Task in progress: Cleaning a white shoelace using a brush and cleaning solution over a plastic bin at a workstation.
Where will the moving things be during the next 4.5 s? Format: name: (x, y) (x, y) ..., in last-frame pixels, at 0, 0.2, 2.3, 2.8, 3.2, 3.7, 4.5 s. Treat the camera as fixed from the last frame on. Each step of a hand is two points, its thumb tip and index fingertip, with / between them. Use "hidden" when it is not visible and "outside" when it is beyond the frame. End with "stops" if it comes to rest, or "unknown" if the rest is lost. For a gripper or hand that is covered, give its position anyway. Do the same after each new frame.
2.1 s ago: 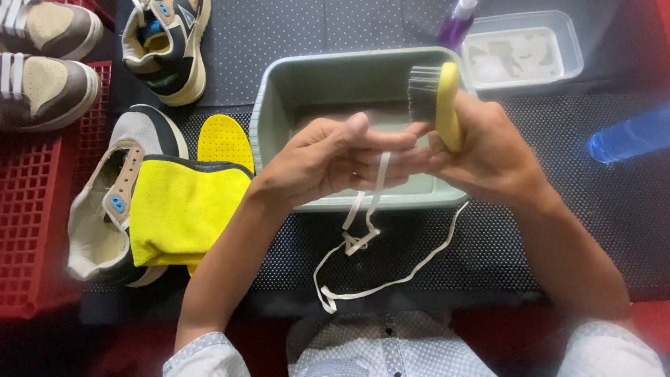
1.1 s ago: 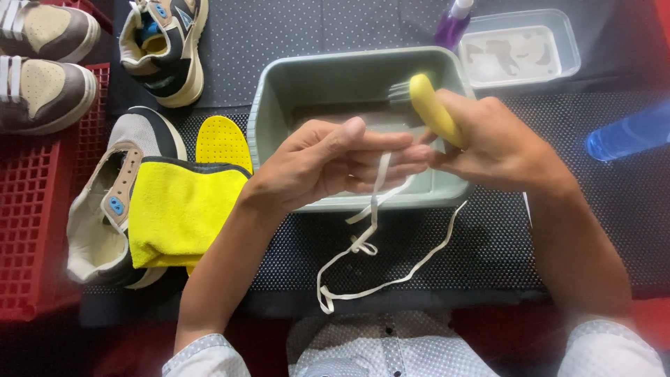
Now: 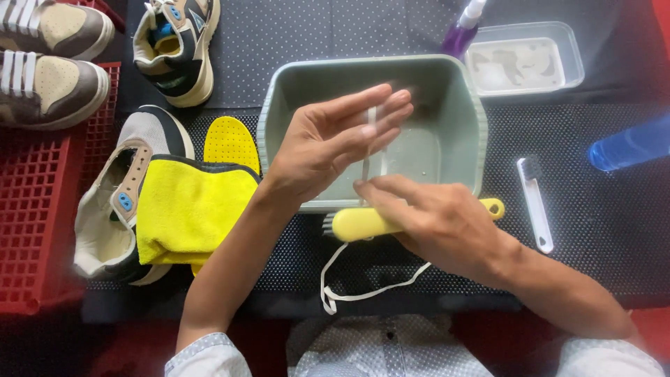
white shoelace: (365, 176) (352, 204) (360, 212) stops
yellow scrub brush: (393, 220) (387, 232) (614, 173) (489, 185) (462, 169) (447, 157) (652, 138)
blue spray bottle: (639, 143) (639, 143) (608, 192) (435, 255) (420, 246) (411, 236) (600, 131)
left hand: (373, 136)/(388, 87) (374, 139)/(389, 86) (375, 171)/(386, 85) (374, 170)/(387, 84) (379, 170)/(392, 88) (375, 171)/(391, 90) (364, 143)/(377, 78)
right hand: (397, 207)/(361, 188) (390, 217)/(357, 199) (660, 138)/(637, 124) (437, 248)/(429, 171) (418, 228)/(428, 219) (407, 217)/(402, 195) (602, 103)/(633, 107)

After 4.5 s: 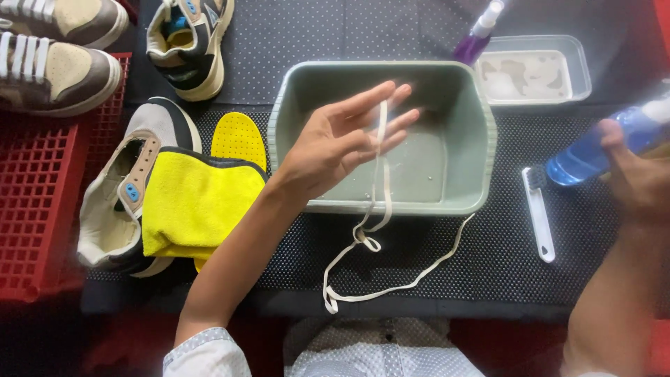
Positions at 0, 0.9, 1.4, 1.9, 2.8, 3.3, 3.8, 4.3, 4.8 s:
yellow scrub brush: (654, 155) (571, 99) (527, 70) (522, 59) (394, 189) (390, 155) (397, 138) (405, 128) (412, 122)
left hand: (376, 146)/(392, 83) (372, 116)/(390, 81) (370, 111)/(388, 82) (370, 107)/(391, 83) (357, 105)/(374, 78) (361, 103)/(383, 80) (369, 109)/(392, 87) (373, 115)/(400, 92) (375, 120)/(401, 101)

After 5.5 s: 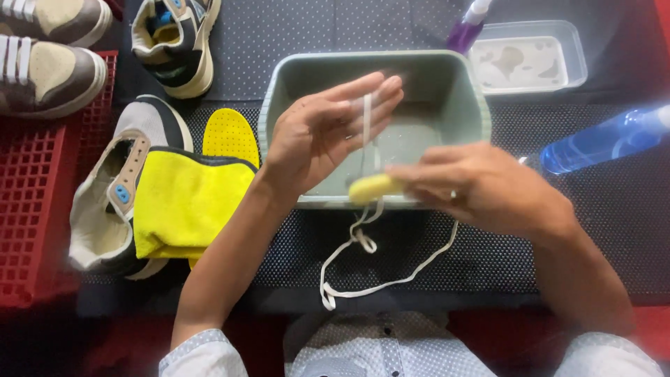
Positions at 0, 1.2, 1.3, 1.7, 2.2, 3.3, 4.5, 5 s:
white shoelace: (364, 215) (354, 213) (354, 212) (353, 208) (351, 212) (357, 211) stops
yellow scrub brush: (393, 185) (406, 259) (402, 266) (408, 281) (420, 171) (409, 160) (404, 149) (417, 147)
left hand: (355, 112)/(381, 81) (361, 126)/(374, 72) (363, 126)/(377, 79) (367, 139)/(384, 83) (373, 159)/(386, 87) stops
right hand: (411, 198)/(389, 169) (399, 248)/(404, 247) (400, 259)/(412, 256) (407, 271)/(420, 272) (429, 204)/(411, 154) (433, 185)/(408, 144) (429, 174)/(405, 134) (436, 174)/(414, 131)

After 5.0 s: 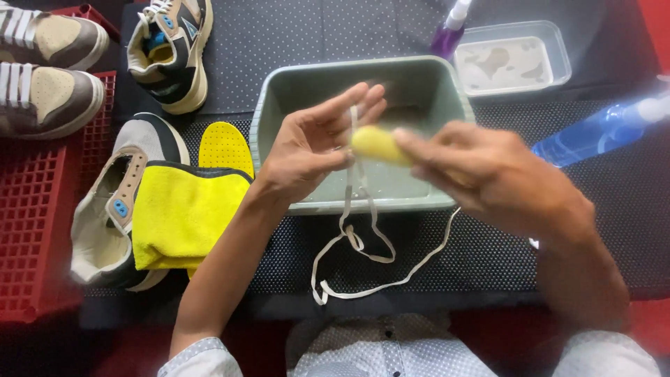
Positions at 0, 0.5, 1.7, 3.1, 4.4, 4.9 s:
white shoelace: (345, 213) (344, 212) (341, 216) (344, 214) (340, 214) (363, 211)
yellow scrub brush: (398, 150) (405, 120) (385, 164) (394, 159) (381, 118) (380, 134)
left hand: (355, 161)/(361, 85) (359, 165)/(365, 90) (352, 162)/(355, 87) (355, 162)/(359, 85) (329, 98)/(369, 102) (327, 97)/(359, 100)
right hand: (418, 175)/(393, 134) (426, 163)/(409, 115) (414, 189)/(382, 147) (431, 194)/(397, 146) (400, 152)/(391, 105) (408, 163)/(388, 127)

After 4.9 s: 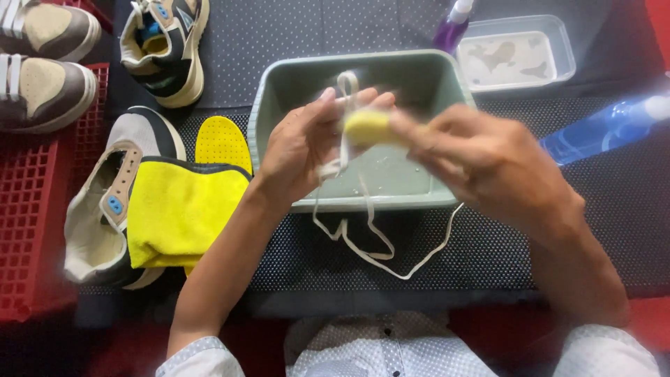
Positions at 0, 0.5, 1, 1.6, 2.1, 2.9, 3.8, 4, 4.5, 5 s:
white shoelace: (368, 209) (369, 212) (347, 204) (348, 211) (333, 204) (347, 234) (350, 211) (365, 193) (354, 234) (371, 213)
yellow scrub brush: (387, 130) (390, 177) (360, 257) (385, 158) (380, 236) (377, 197) (361, 167) (369, 228) (362, 210) (367, 171)
left hand: (333, 90)/(365, 95) (330, 88)/(373, 86) (325, 88)/(371, 82) (341, 104)/(377, 94) (326, 90)/(375, 87) (326, 88)/(379, 89) (328, 92)/(377, 92) (326, 89)/(379, 89) stops
right hand: (415, 161)/(396, 123) (389, 215)/(396, 187) (364, 241)/(341, 218) (402, 200)/(387, 142) (399, 242)/(351, 228) (421, 201)/(392, 179) (389, 186)/(363, 152) (406, 230)/(365, 209) (390, 219)/(354, 197) (406, 196)/(375, 172)

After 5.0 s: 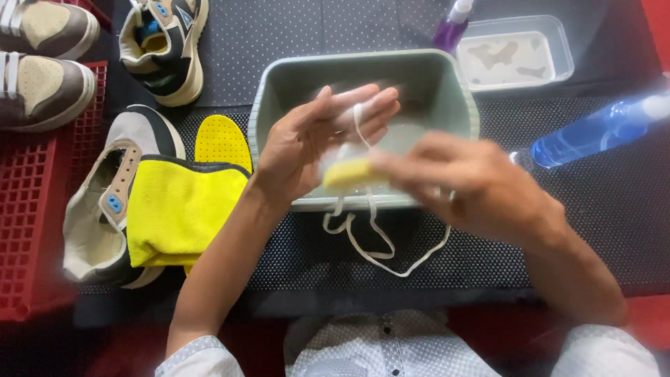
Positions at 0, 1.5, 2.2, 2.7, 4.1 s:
white shoelace: (372, 213) (342, 182) (339, 187) (352, 210) (353, 218)
yellow scrub brush: (368, 171) (396, 214) (376, 216) (373, 145) (369, 194)
left hand: (326, 88)/(380, 89) (351, 128)/(376, 87) (335, 105)/(379, 90) (340, 110)/(381, 97) (343, 109)/(384, 92)
right hand: (407, 196)/(377, 171) (401, 225)/(371, 176) (415, 223)/(358, 200) (393, 171)/(380, 128) (408, 209)/(361, 182)

